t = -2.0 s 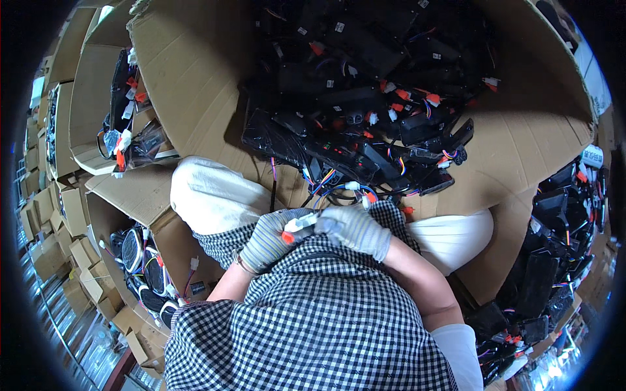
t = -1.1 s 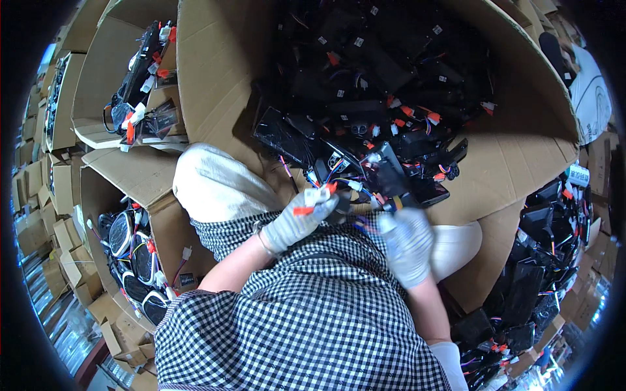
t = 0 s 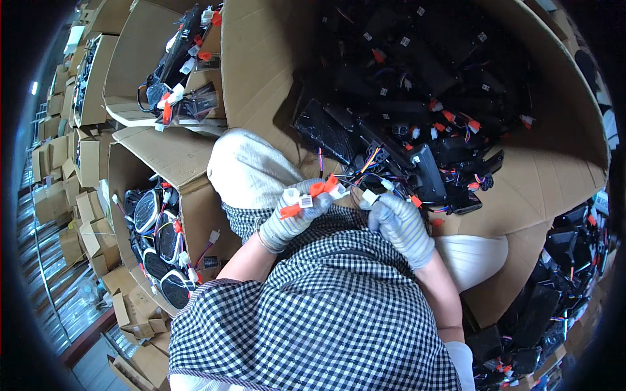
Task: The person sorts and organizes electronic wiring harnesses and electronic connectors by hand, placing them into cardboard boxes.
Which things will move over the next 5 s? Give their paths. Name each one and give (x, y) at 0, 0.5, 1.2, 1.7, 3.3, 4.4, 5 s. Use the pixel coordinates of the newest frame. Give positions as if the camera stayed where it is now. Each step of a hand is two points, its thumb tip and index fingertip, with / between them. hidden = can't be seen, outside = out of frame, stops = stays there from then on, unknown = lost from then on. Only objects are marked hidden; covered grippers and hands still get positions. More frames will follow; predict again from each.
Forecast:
bunch of black display units with wiring harnesses and red and white connectors: (313, 195) (325, 201) (329, 206) (325, 183) (291, 149) (343, 188) (350, 201)
multicolored test cable with white plug: (370, 198) (355, 210) (350, 223) (393, 121) (374, 175) (369, 180) (385, 132)
left hand: (311, 188)/(330, 189) (338, 206)/(340, 210) (342, 218)/(337, 221) (344, 199)/(349, 194) (295, 142)/(313, 129) (349, 192)/(350, 189) (363, 210)/(372, 205)
right hand: (374, 206)/(370, 211) (368, 216)/(367, 208) (361, 225)/(366, 224) (394, 130)/(396, 128) (380, 177)/(381, 173) (377, 176)/(369, 185) (386, 129)/(390, 120)

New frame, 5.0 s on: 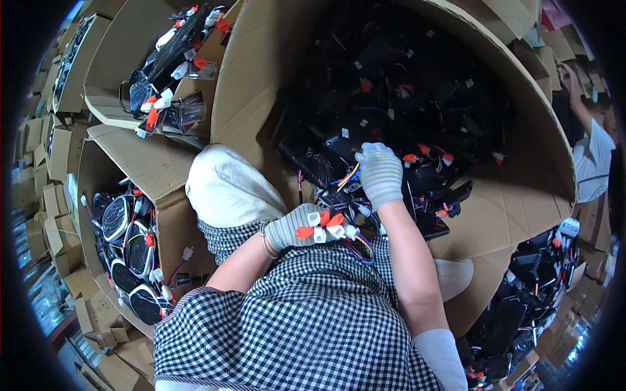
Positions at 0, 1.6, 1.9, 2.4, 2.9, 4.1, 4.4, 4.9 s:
bunch of black display units with wiring harnesses and red and white connectors: (325, 225) (313, 187) (300, 193) (304, 197) (308, 220) (323, 219) (326, 221) (299, 202)
multicolored test cable with white plug: (360, 158) hidden hidden (349, 206) (346, 211) (394, 168) (390, 135) (388, 189)
left hand: (338, 235)/(345, 229) (304, 191)/(316, 184) (301, 193)/(313, 188) (308, 188)/(330, 190) (322, 205)/(325, 199) (336, 233)/(341, 225) (335, 238)/(343, 227) (309, 211)/(313, 203)
right hand: (361, 156)/(366, 147) (330, 215)/(336, 206) (354, 218)/(350, 211) (356, 216)/(342, 220) (363, 210)/(346, 229) (398, 172)/(389, 175) (400, 122)/(393, 123) (385, 194)/(389, 189)

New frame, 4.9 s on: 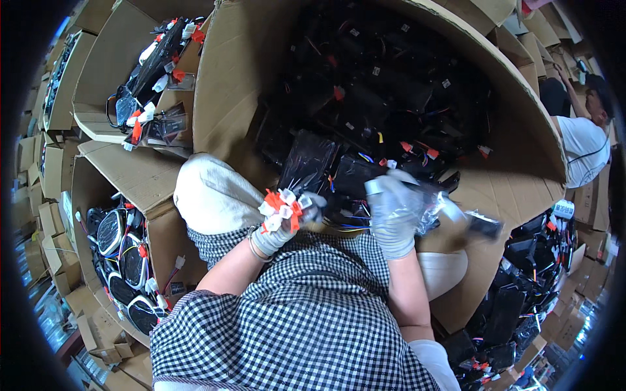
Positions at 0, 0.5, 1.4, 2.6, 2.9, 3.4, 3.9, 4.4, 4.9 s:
bunch of black display units with wiring harnesses and red and white connectors: (286, 205) (285, 194) (285, 204) (305, 208) (313, 220) (298, 205) (288, 198) (283, 180) (304, 205)
multicolored test cable with white plug: (373, 187) (321, 220) (338, 206) (327, 215) (331, 231) (369, 164) (370, 143) (330, 191) (365, 166)
left hand: (297, 214)/(300, 206) (275, 187)/(288, 182) (285, 200)/(298, 185) (318, 228)/(322, 208) (322, 240)/(327, 227) (302, 212)/(318, 204) (289, 197)/(289, 197) (288, 181)/(297, 176) (312, 199)/(316, 197)
right hand: (370, 192)/(374, 187) (325, 227)/(324, 230) (353, 208)/(342, 226) (338, 213)/(330, 228) (333, 228)/(325, 237) (371, 166)/(357, 175) (370, 151)/(357, 152) (332, 208)/(333, 206) (369, 174)/(356, 179)

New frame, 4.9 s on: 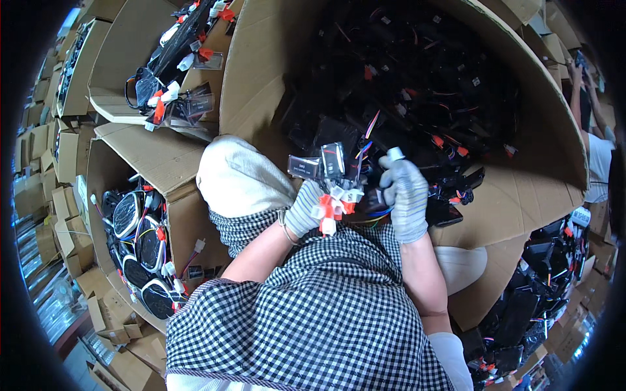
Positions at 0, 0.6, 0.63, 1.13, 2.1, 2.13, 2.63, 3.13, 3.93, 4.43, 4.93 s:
bunch of black display units with wiring harnesses and red and white connectors: (331, 192) (324, 193) (325, 195) (341, 206) (344, 212) (345, 211) (330, 179) (329, 178) (315, 177) (335, 195) (300, 163)
multicolored test cable with white plug: (395, 154) (363, 188) (364, 188) (361, 210) (421, 117) (421, 112) (401, 182) (347, 251) (360, 185) (361, 206) (334, 166)
left hand: (339, 185)/(343, 183) (316, 172)/(341, 176) (318, 172)/(342, 174) (347, 219)/(347, 217) (349, 215)/(356, 215) (350, 214)/(357, 213) (351, 195)/(351, 189) (348, 192)/(343, 188) (343, 184)/(340, 172) (343, 213)/(354, 196) (328, 169)/(316, 166)
right hand: (400, 163)/(386, 167) (378, 184)/(359, 199) (377, 185)/(359, 199) (368, 206)/(359, 212) (426, 125)/(427, 121) (426, 119)/(426, 114) (408, 187)/(405, 185) (355, 252)/(358, 250) (372, 187)/(355, 202) (369, 201)/(358, 213) (370, 199)/(407, 177)

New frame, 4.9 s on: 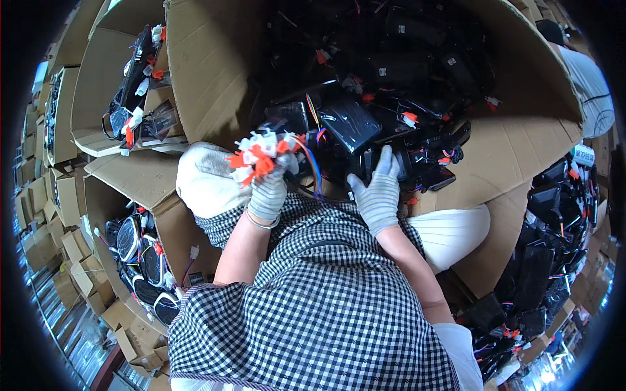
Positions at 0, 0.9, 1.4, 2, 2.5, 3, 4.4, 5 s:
bunch of black display units with wiring harnesses and red and white connectors: (266, 152) (242, 165) (249, 152) (253, 153) (257, 157) (278, 174) (309, 201) (230, 161)
multicolored test cable with white plug: (301, 149) (269, 150) (283, 135) (274, 154) (272, 150) (307, 164) (337, 199) (414, 212)
left hand: (294, 152)/(284, 152) (262, 152)/(260, 143) (287, 158)/(276, 132) (273, 156)/(274, 141) (282, 155)/(275, 141) (288, 171)/(295, 157) (309, 171)/(320, 166) (239, 129)/(256, 123)
right hand: (351, 175)/(385, 145) (335, 165)/(330, 155) (319, 160)/(319, 158) (316, 169)/(315, 166) (390, 147)/(381, 148) (309, 176)/(303, 179) (349, 198)/(338, 210) (422, 213)/(406, 215)

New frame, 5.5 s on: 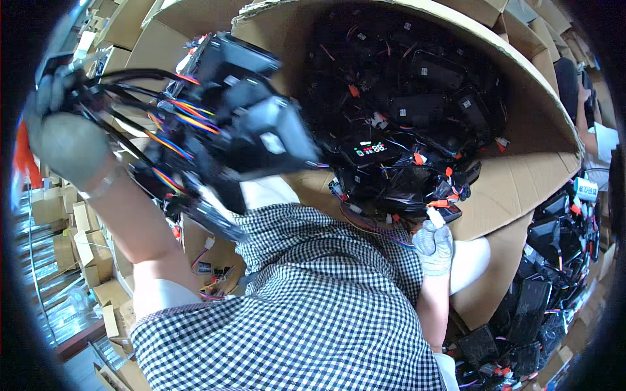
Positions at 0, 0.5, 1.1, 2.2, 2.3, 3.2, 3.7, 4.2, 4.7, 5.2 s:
bunch of black display units with wiring harnesses and red and white connectors: (181, 122) (151, 70) (179, 95) stops
multicolored test cable with white plug: (435, 218) (417, 217) (408, 223) (404, 199) (400, 200) (388, 211) (382, 213) (389, 209) (354, 218) (342, 222)
black display panel with colored wires: hidden (295, 129) (295, 129) (79, 191) (73, 242) (136, 255) (136, 255) hidden hidden hidden
black display unit with red and white connector harness: hidden hidden hidden hidden hidden hidden (300, 127) (290, 152) (309, 201) (323, 200)
left hand: (48, 98)/(48, 82) (121, 57)/(119, 55) (291, 145)/(272, 126) (108, 231)/(88, 233) (94, 286)/(82, 270) (160, 196)/(148, 181) (300, 153)/(290, 136) (333, 166)/(343, 161) (317, 218)/(318, 192) (332, 232)/(331, 215)
right hand: (444, 228)/(428, 207) (431, 226)/(406, 215) (422, 229)/(401, 223) (406, 197)/(404, 203) (402, 199)/(399, 204) (387, 216)/(387, 218) (382, 220)/(382, 220) (392, 213)/(387, 215) (359, 223)/(350, 223) (346, 224)/(339, 235)

